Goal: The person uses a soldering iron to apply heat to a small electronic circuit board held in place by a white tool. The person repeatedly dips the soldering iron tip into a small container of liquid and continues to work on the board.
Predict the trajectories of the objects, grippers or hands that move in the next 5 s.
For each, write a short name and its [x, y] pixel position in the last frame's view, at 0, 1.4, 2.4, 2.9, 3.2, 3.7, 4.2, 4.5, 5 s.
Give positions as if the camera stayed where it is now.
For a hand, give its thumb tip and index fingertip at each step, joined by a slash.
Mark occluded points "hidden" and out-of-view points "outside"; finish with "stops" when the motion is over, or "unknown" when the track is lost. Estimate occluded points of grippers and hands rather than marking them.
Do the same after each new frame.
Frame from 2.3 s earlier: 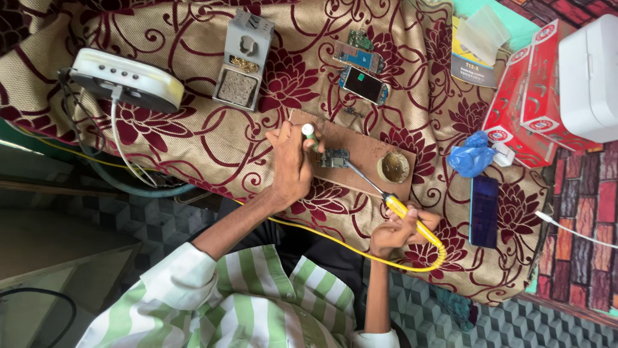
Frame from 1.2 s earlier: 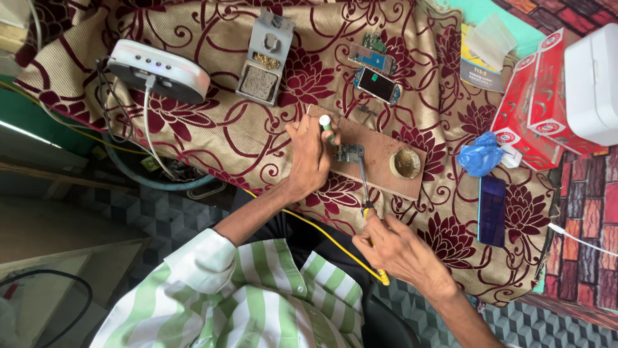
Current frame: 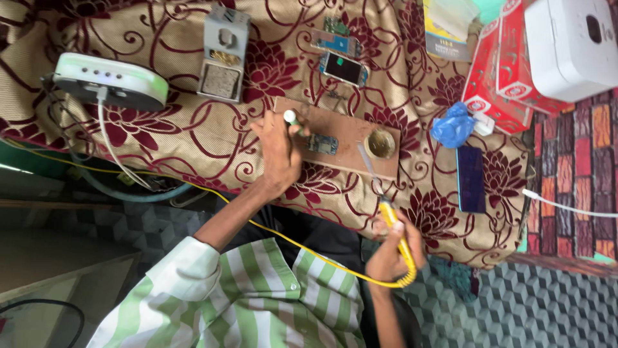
yellow soldering iron: [388, 213] [366, 205] [354, 210] [373, 218] [377, 223] [382, 223] [384, 223] [386, 226] [380, 229]
white and green screwdriver: [293, 121] [296, 121] [296, 121] [308, 126] [323, 133] [332, 140] [324, 91] [375, 90] [375, 90]
small blue circuit board with metal shields: [323, 144] [323, 144] [323, 144] [323, 144] [323, 144] [323, 144] [323, 144] [318, 133] [303, 124]
left hand: [291, 136]/[298, 126] [295, 134]/[304, 125] [294, 138]/[301, 129] [287, 148]/[297, 128] [284, 140]/[297, 128] [281, 130]/[297, 121] [267, 104]/[300, 103] [323, 169]/[321, 137] [323, 184]/[316, 141]
right hand: [399, 224]/[400, 212] [375, 213]/[371, 203] [364, 222]/[359, 208] [380, 232]/[382, 218] [382, 237]/[387, 221] [387, 236]/[392, 222] [390, 237]/[394, 224] [391, 240]/[397, 227] [387, 242]/[391, 230]

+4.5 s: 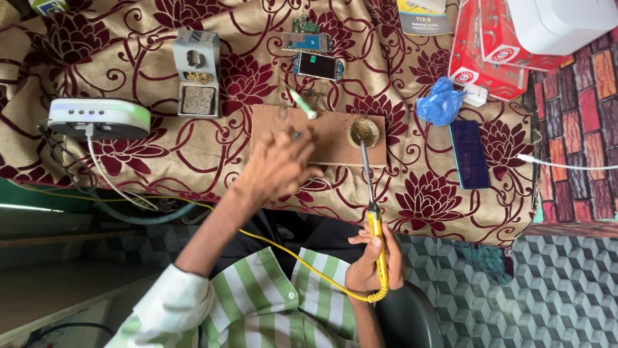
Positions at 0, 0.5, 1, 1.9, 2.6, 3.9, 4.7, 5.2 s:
yellow soldering iron: [374, 220] [370, 224] [372, 221] [373, 226] [393, 230] [385, 192] [375, 175] [358, 144]
white and green screwdriver: [300, 102] [300, 102] [300, 102] [300, 102] [300, 102] [274, 106] [266, 105] [263, 113]
small blue circuit board with metal shields: [295, 135] [287, 128] [287, 128] [292, 128] [306, 137] [304, 147] stops
left hand: [311, 170]/[306, 139] [315, 185]/[302, 143] [300, 162]/[309, 143] [271, 130]/[286, 115] [289, 146]/[293, 122] [271, 120]/[282, 109] [280, 127]/[287, 120] [288, 125]/[290, 116]
right hand: [379, 234]/[386, 221] [376, 236]/[381, 224] [378, 237]/[384, 222] [380, 242]/[385, 228] [394, 253]/[405, 233] [405, 202]/[399, 189] [399, 180]/[390, 174] [377, 133]/[370, 141]

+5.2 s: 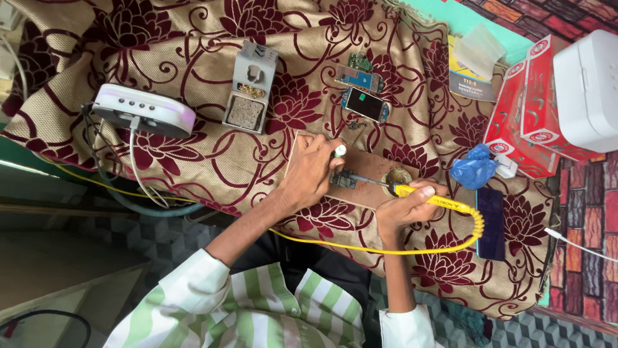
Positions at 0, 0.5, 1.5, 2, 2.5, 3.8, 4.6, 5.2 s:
yellow soldering iron: [406, 191] [408, 191] [405, 188] [396, 178] [391, 164] [419, 207] [471, 296] [475, 288]
white and green screwdriver: [338, 153] [338, 152] [338, 151] [336, 149] [340, 143] [336, 144] [343, 164] [333, 141]
small blue circuit board with metal shields: [343, 179] [343, 179] [343, 179] [343, 179] [343, 179] [343, 179] [346, 182] [357, 166]
left hand: [339, 156]/[341, 147] [339, 158]/[341, 143] [334, 160]/[340, 141] [334, 156]/[340, 143] [335, 152]/[340, 142] [334, 150]/[339, 134] [343, 164]/[344, 151] [327, 148]/[328, 137]
right hand: [431, 188]/[416, 190] [435, 187]/[418, 190] [429, 180]/[414, 187] [413, 163]/[403, 173] [394, 154]/[395, 163] [426, 199]/[422, 210] [508, 314]/[456, 304] [508, 307]/[458, 313]

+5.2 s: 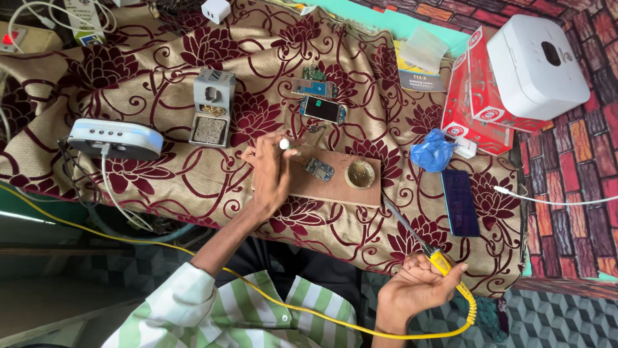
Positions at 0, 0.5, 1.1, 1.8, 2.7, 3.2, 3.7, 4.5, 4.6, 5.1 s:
yellow soldering iron: [440, 262] [423, 232] [396, 199] [418, 211] [389, 225] [376, 205] [373, 205] [368, 213] [369, 212] [366, 208]
white and green screwdriver: [287, 146] [289, 158] [295, 168] [287, 159] [289, 156] [291, 162] [293, 164] [293, 167] [295, 169] [302, 175]
left hand: [286, 155]/[285, 145] [291, 162]/[289, 152] [297, 173]/[294, 163] [291, 164]/[288, 156] [289, 160]/[291, 150] [285, 164]/[295, 158] [288, 176]/[297, 162] [296, 171]/[296, 166] [298, 171]/[296, 167] [301, 178]/[302, 167]
right hand: [471, 274]/[429, 290] [440, 241]/[432, 232] [404, 194]/[401, 207] [438, 214]/[429, 220] [414, 229]/[390, 226] [401, 204]/[386, 205] [396, 206]/[385, 208] [386, 216]/[380, 216] [386, 216]/[380, 217] [385, 211]/[379, 211]

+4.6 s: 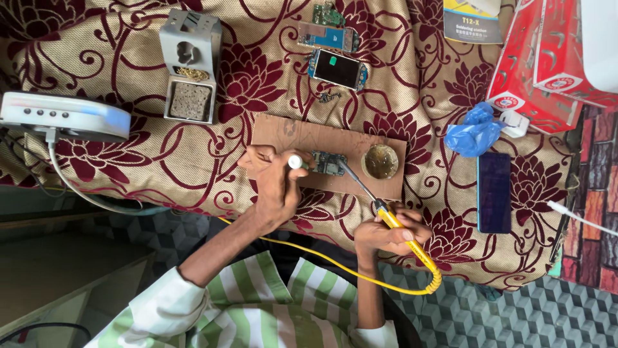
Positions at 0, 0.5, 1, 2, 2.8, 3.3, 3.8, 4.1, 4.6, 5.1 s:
yellow soldering iron: [389, 218] [387, 214] [397, 213] [392, 209] [393, 208] [396, 205] [381, 188] [371, 175] [362, 166] [374, 176]
white and green screwdriver: [298, 162] [308, 170] [303, 164] [305, 165] [304, 165] [310, 167] [310, 169] stops
left hand: [303, 167]/[301, 160] [306, 172]/[309, 161] [306, 169]/[307, 160] [309, 172]/[308, 163] [305, 170]/[308, 167] [305, 175]/[308, 167] [305, 176]/[307, 169] [307, 176]/[308, 170] [309, 178]/[310, 171] [304, 179]/[311, 169]
right hand: [412, 233]/[403, 223] [411, 228]/[402, 217] [432, 226]/[412, 218] [426, 222]/[411, 215] [428, 215]/[413, 209] [418, 211]/[404, 205] [404, 174]/[395, 195] [389, 153]/[386, 175] [359, 149]/[370, 160] [381, 167]/[383, 176]

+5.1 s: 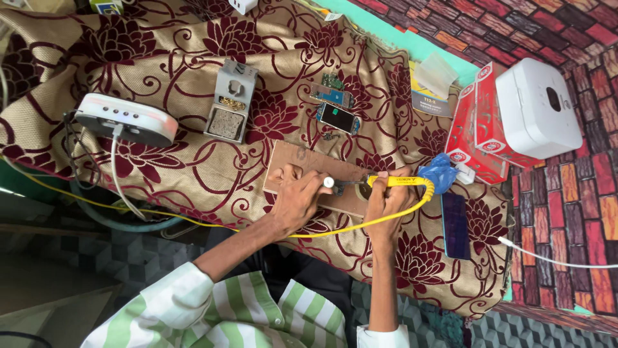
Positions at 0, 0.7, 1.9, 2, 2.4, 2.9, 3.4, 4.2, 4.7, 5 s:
yellow soldering iron: [378, 181] [380, 181] [374, 184] [373, 183] [386, 180] [392, 176] [391, 186] [387, 182] [377, 182] [403, 218]
white and green screwdriver: [328, 183] [323, 170] [310, 185] [309, 185] [323, 179] [324, 169] [319, 167] [318, 183] [316, 195] [315, 189]
left hand: [320, 189]/[327, 179] [316, 177]/[325, 172] [298, 193]/[317, 181] [298, 193]/[318, 181] [322, 182]/[328, 179] [324, 179]/[327, 173] [319, 174]/[323, 162] [312, 188]/[319, 184] [313, 194]/[321, 187] [314, 191]/[316, 184]
right hand: [383, 173]/[383, 181] [380, 174]/[385, 186] [372, 179]/[371, 186] [371, 179]/[371, 184] [377, 168]/[379, 181] [386, 168]/[390, 179] [394, 175]/[394, 187] [383, 173]/[385, 188] [376, 174]/[380, 184] [421, 219]/[410, 221]

